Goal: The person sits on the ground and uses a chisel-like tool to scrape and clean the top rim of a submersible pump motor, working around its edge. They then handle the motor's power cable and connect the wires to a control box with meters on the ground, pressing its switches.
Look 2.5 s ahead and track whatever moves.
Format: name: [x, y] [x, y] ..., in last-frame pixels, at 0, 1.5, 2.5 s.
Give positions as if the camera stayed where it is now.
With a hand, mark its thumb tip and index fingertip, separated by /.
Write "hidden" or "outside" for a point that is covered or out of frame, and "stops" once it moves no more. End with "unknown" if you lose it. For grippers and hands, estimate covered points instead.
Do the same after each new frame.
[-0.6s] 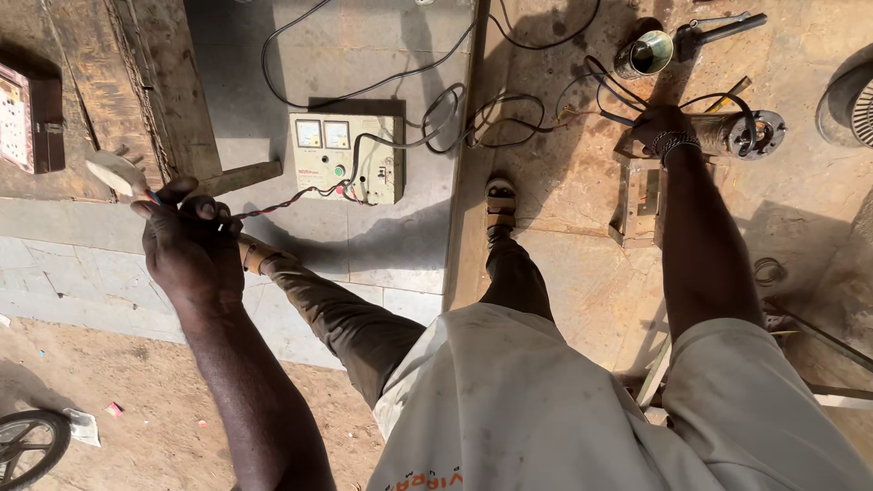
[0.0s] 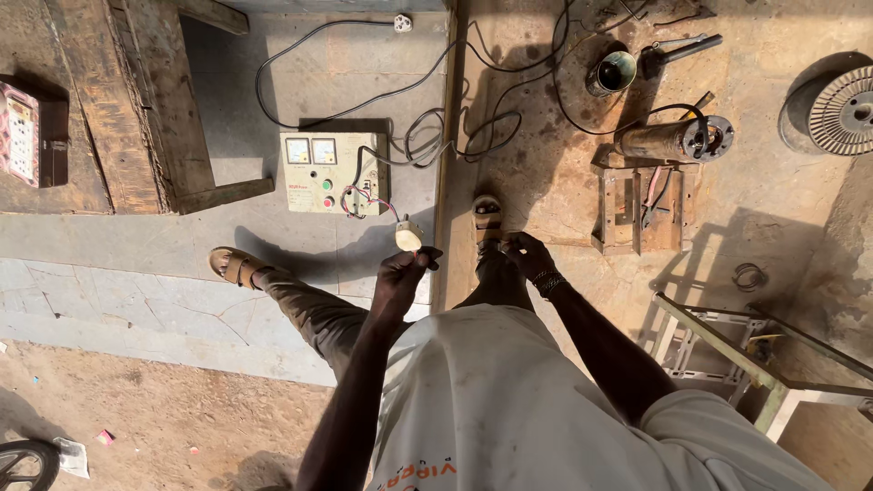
white plug with twisted red wire: [408, 239] [239, 228] [371, 186]
left hand: [425, 256]/[436, 253] [238, 258]/[240, 241] [360, 182]/[350, 168]
right hand: [497, 236]/[496, 228] [367, 211]/[355, 187] [352, 198]/[343, 167]

